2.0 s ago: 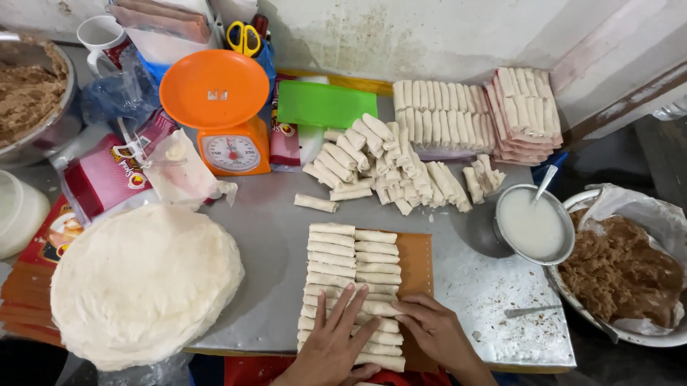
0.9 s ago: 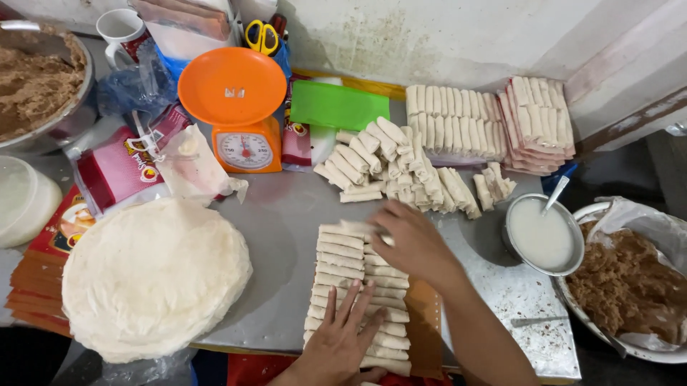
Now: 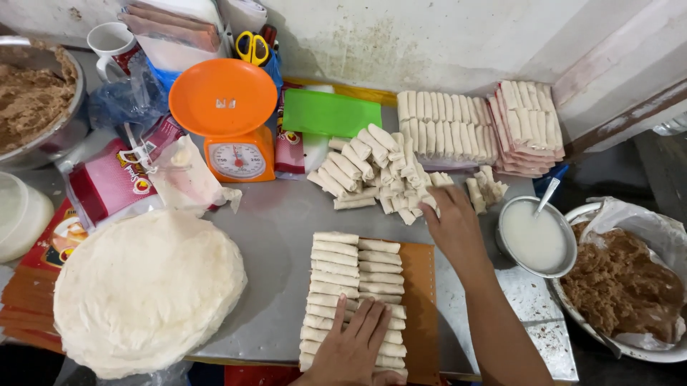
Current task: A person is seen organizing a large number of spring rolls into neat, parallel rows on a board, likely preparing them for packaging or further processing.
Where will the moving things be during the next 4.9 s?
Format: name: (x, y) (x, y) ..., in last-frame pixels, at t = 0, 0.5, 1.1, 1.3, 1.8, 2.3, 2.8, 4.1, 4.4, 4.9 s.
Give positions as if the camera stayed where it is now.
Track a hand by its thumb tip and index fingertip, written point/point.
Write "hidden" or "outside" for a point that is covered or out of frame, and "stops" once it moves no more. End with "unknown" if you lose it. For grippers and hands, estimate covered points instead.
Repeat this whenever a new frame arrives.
white spring roll: (383, 137) (393, 136) (382, 293) (386, 297) (386, 297) hidden hidden hidden hidden hidden
white spring roll: (372, 144) (372, 144) (372, 144) (372, 144) (388, 144) (381, 283) (383, 277) hidden hidden hidden
white spring roll: hidden hidden hidden hidden hidden (410, 154) (410, 154) (379, 269) (384, 274) hidden
white spring roll: hidden hidden hidden hidden hidden hidden hidden (408, 155) (407, 153) (385, 253)
left hand: (406, 382)/(388, 308) (406, 378)/(390, 308) outside/(393, 300) (415, 384)/(393, 300) (410, 377)/(392, 299) (414, 381)/(391, 301) (416, 372)/(390, 287) (420, 357)/(390, 277) stops
right hand: (423, 205)/(429, 188) (407, 139)/(403, 139) (400, 305)/(386, 288) (406, 252)/(399, 238) (399, 156)/(397, 147) (401, 291)/(392, 277) (400, 188)/(398, 172) (401, 288)/(388, 275) (395, 169)/(408, 152) (402, 258)/(390, 248)

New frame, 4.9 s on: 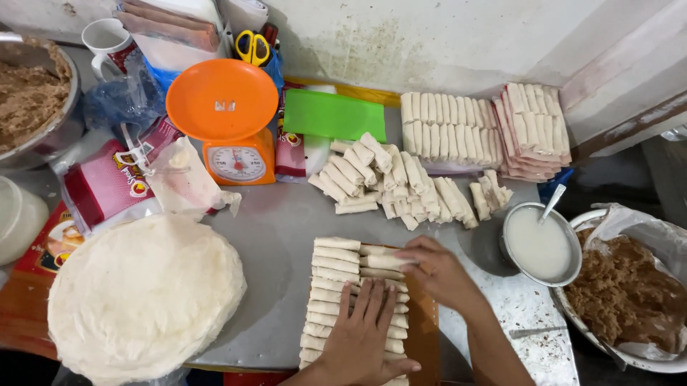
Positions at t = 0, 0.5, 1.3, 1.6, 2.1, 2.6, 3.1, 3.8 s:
white spring roll: (388, 262) (382, 273) (387, 277) hidden hidden hidden hidden hidden
white spring roll: hidden hidden (404, 234) (380, 263) (387, 264) (387, 264) hidden hidden
white spring roll: hidden hidden (417, 174) (417, 174) (420, 173) (401, 243) (383, 253) (379, 250)
left hand: (422, 366)/(395, 289) (427, 352)/(391, 276) (424, 348)/(392, 279) (427, 348)/(394, 281) (428, 329)/(394, 263) (425, 329)/(394, 266) (402, 292)/(366, 236) (387, 297)/(356, 245)
right hand: (404, 268)/(392, 257) (411, 290)/(387, 282) (430, 246)/(419, 228) (403, 270)/(387, 258) (412, 190)/(423, 176) (421, 249)/(408, 236) (396, 259)/(385, 247) (368, 262)/(359, 242)

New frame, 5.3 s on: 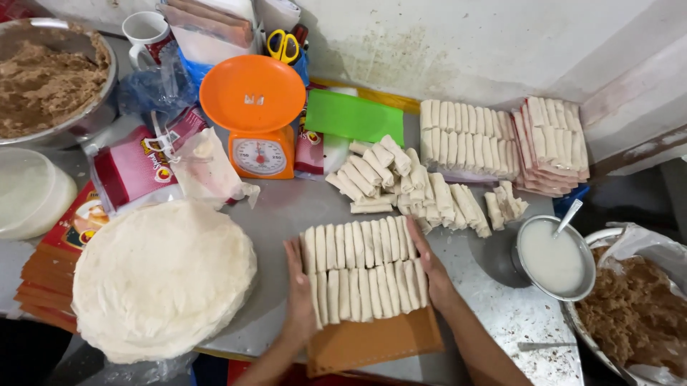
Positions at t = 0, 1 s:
left hand: (300, 277)/(283, 245) (324, 224)/(318, 201)
right hand: (427, 256)/(410, 220) (420, 258)/(423, 230)

